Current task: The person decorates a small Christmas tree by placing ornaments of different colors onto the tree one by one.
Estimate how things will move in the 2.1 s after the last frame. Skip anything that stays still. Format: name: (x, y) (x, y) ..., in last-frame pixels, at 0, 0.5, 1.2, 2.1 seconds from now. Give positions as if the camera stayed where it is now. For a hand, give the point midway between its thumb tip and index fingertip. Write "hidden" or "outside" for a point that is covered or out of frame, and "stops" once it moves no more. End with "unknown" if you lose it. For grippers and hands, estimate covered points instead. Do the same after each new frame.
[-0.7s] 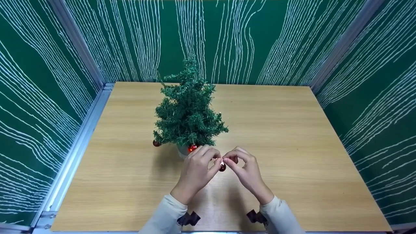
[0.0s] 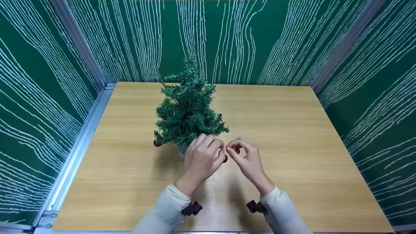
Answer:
small shiny red ball ornament: (225, 159) (228, 149) (225, 137) (225, 135)
left hand: (229, 147) (233, 132) (230, 120) (228, 116)
right hand: (235, 148) (238, 138) (236, 127) (233, 122)

